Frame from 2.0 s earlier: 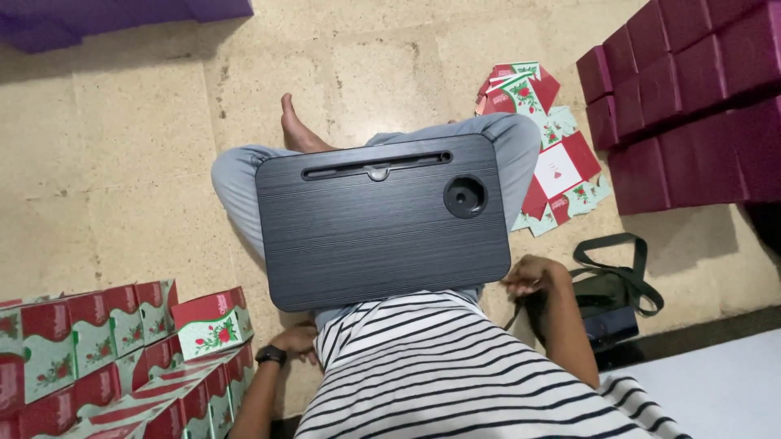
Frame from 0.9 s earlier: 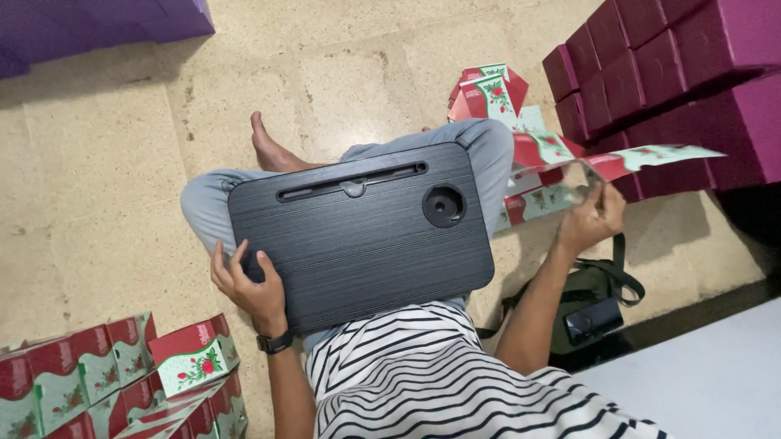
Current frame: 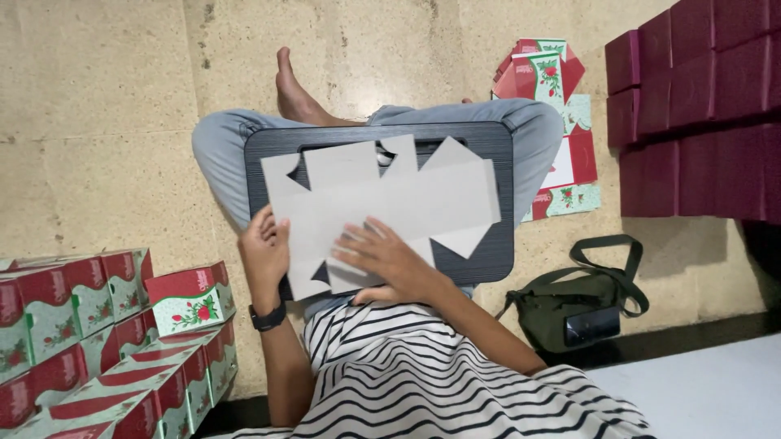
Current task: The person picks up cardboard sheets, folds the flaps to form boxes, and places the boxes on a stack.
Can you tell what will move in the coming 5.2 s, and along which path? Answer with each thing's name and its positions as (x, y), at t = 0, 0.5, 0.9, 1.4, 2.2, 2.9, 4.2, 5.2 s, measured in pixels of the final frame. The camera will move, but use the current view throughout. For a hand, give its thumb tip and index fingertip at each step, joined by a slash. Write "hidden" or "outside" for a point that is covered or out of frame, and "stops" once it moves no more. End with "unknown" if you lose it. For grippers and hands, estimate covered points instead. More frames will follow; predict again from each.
red and mint floral cardboard box sheet: (376, 210) (339, 219) (342, 215) (324, 224) (262, 256) stops
left hand: (285, 223)/(273, 206) (262, 235)/(236, 235) (272, 232)/(217, 204) (397, 239)/(392, 202) (379, 179)/(354, 135) (366, 171)/(348, 136) (365, 169)/(348, 138) (268, 230)/(271, 226)
right hand: (349, 305)/(330, 256) (500, 212)/(522, 218) (498, 212)/(518, 202) (441, 207)/(449, 197) (379, 222)/(379, 215) (369, 181)/(383, 189) (389, 226)/(405, 235) (389, 228)/(403, 235)

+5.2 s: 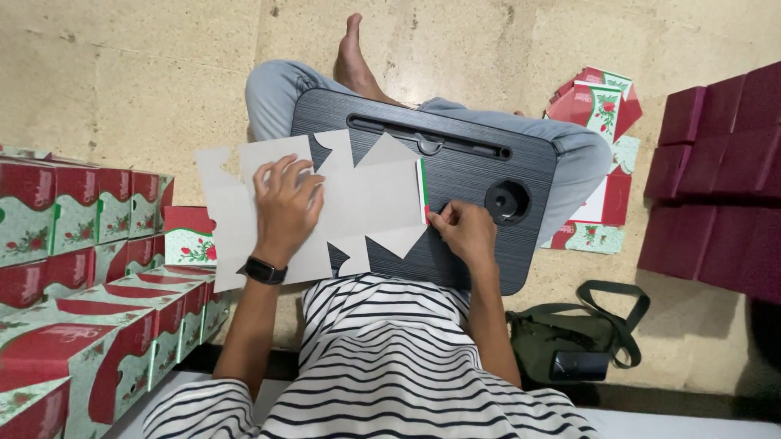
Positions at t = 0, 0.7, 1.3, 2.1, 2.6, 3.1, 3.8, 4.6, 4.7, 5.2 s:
red and mint floral cardboard box sheet: (311, 207) (313, 204) (312, 200) (309, 199) (308, 203) (350, 202) stops
left hand: (317, 186)/(321, 183) (397, 226)/(410, 170) (391, 199)/(401, 151) (395, 203)/(405, 172) (402, 213)/(403, 179) (441, 234)/(444, 204) (357, 165)/(375, 145) (410, 195)/(411, 166) (441, 228)/(447, 191) (427, 226)/(431, 185)
right hand: (430, 216)/(442, 226) (432, 217)/(444, 226) (432, 218)/(441, 199) (428, 216)/(423, 164) (430, 214)/(422, 171) (447, 171)/(467, 174) (462, 180)/(489, 173) (462, 181)/(489, 167) (461, 182)/(489, 167) (469, 185)/(491, 172)

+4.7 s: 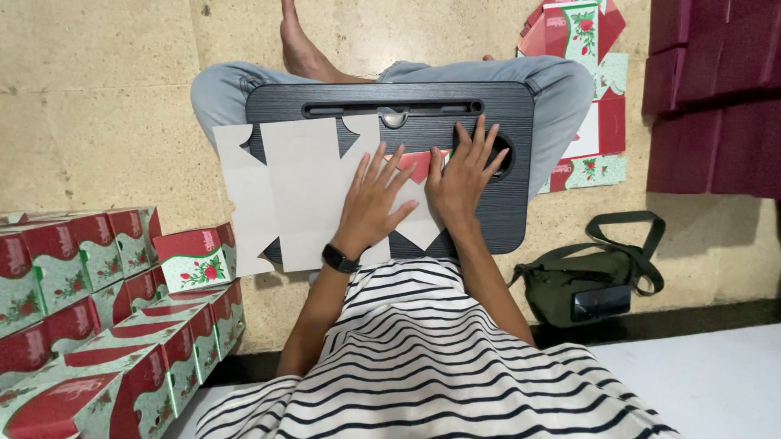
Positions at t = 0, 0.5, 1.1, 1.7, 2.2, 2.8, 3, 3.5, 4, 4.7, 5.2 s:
red and mint floral cardboard box sheet: (330, 194) (328, 195) (334, 190) (331, 190) (330, 192) (334, 195) (333, 189) (339, 190) (347, 194) stops
left hand: (420, 202)/(418, 163) (406, 203)/(401, 160) (418, 244)/(392, 159) (416, 219)/(394, 159) (400, 221)/(391, 163) (375, 170)/(368, 122) (371, 160)/(367, 107) (373, 179)/(387, 167) (398, 211)/(390, 180) (384, 273)/(385, 184) (393, 239)/(389, 206)
right hand: (433, 149)/(458, 126) (442, 150)/(462, 132) (445, 176)/(448, 174) (444, 221)/(446, 214) (440, 219)/(453, 213) (449, 224)/(450, 217) (437, 221)/(448, 219) (436, 205)/(436, 200) (405, 205)/(384, 163) (412, 199)/(394, 175) (421, 213)/(391, 172)

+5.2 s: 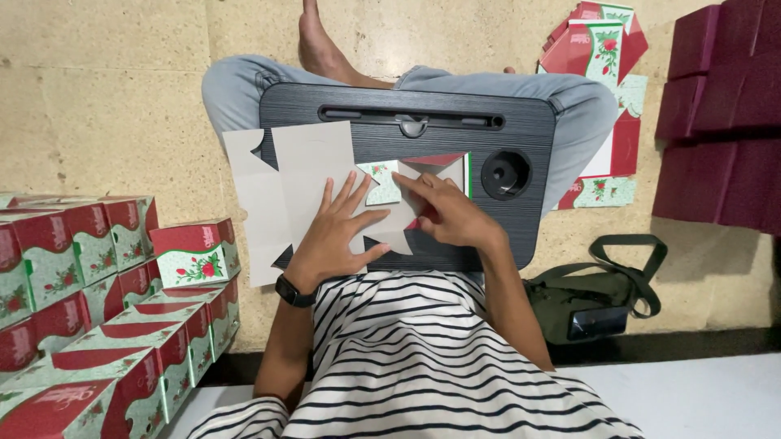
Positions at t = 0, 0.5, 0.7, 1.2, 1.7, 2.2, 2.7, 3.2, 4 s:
red and mint floral cardboard box sheet: (347, 199) (347, 202) (348, 203) (349, 203) (358, 202) (435, 164) (438, 160) (441, 158) (443, 167)
left hand: (392, 248)/(391, 213) (381, 212)/(373, 205) (384, 224)/(378, 187) (372, 231)/(374, 191) (324, 233)/(320, 189) (417, 198)/(417, 152) (411, 163)/(404, 119) (411, 144)/(391, 89) (420, 199)/(415, 149)
right hand: (423, 222)/(395, 178) (397, 235)/(397, 193) (394, 232)/(399, 193) (402, 232)/(399, 189) (461, 235)/(456, 234) (519, 213)/(536, 214) (461, 177)/(462, 183) (455, 177)/(458, 178) (445, 175)/(456, 159)

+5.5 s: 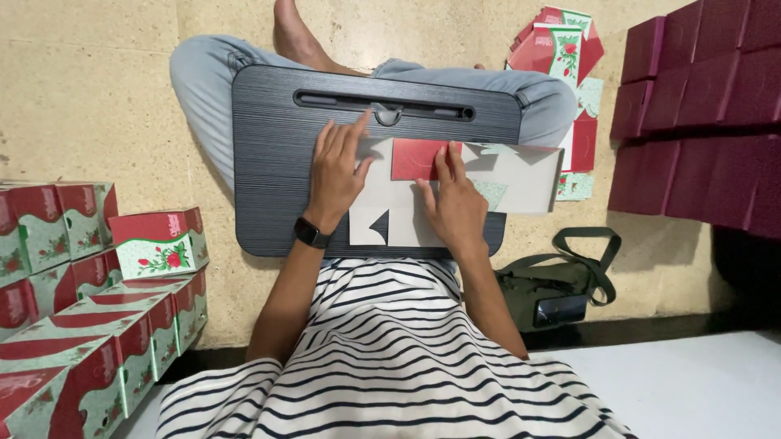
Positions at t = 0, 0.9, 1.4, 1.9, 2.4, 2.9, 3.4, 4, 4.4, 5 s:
red and mint floral cardboard box sheet: (451, 177) (453, 172) (455, 172) (450, 173) (450, 171) (451, 169) (436, 168) stops
left hand: (374, 161)/(369, 114) (383, 181)/(375, 152) (366, 187)/(378, 153) (379, 228)/(382, 163) (375, 190)/(373, 146) (373, 187)/(371, 153) (353, 183)/(360, 171) (387, 197)/(359, 177) stops
right hand: (418, 179)/(437, 153) (376, 131)/(416, 126) (387, 129)/(416, 129) (385, 132)/(412, 134) (372, 186)/(403, 139) (379, 199)/(398, 143) (406, 253)/(392, 196) (415, 190)/(413, 173) (389, 202)/(414, 162) (432, 203)/(437, 162)

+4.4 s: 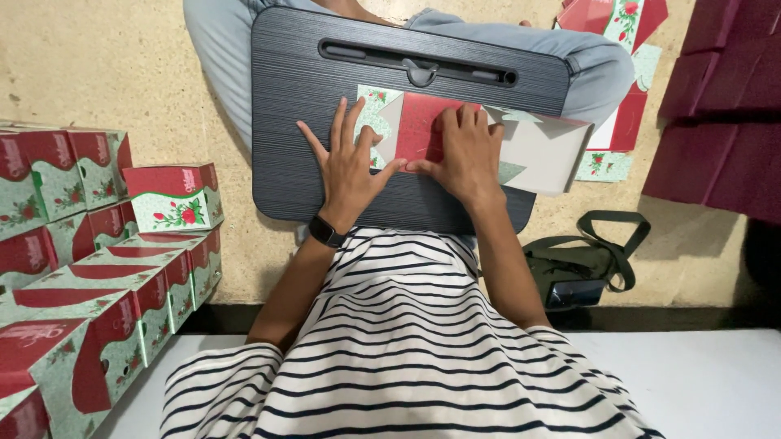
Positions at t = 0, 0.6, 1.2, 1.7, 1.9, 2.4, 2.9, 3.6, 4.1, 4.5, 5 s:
red and mint floral cardboard box sheet: (466, 140) (464, 140) (466, 134) (420, 169) (391, 228) (363, 137) (342, 89) (357, 131) (352, 145) (350, 149) (344, 141)
left hand: (406, 161)/(379, 141) (407, 162)/(379, 139) (312, 99)/(317, 75) (229, 118)/(304, 86) (318, 132)/(384, 140) (319, 140)/(311, 110) (313, 128)/(316, 118) (363, 153)/(333, 123) (384, 170)/(346, 129) (394, 173)/(380, 170) (388, 160)/(381, 178)
right hand: (411, 172)/(442, 129) (457, 176)/(467, 131) (478, 175)/(470, 174) (469, 215)/(454, 228) (500, 266)/(479, 284) (525, 181)/(539, 162) (459, 155)/(463, 156) (475, 154)/(476, 152) (472, 157)/(471, 153) (464, 168)/(466, 163) (457, 171)/(463, 165)

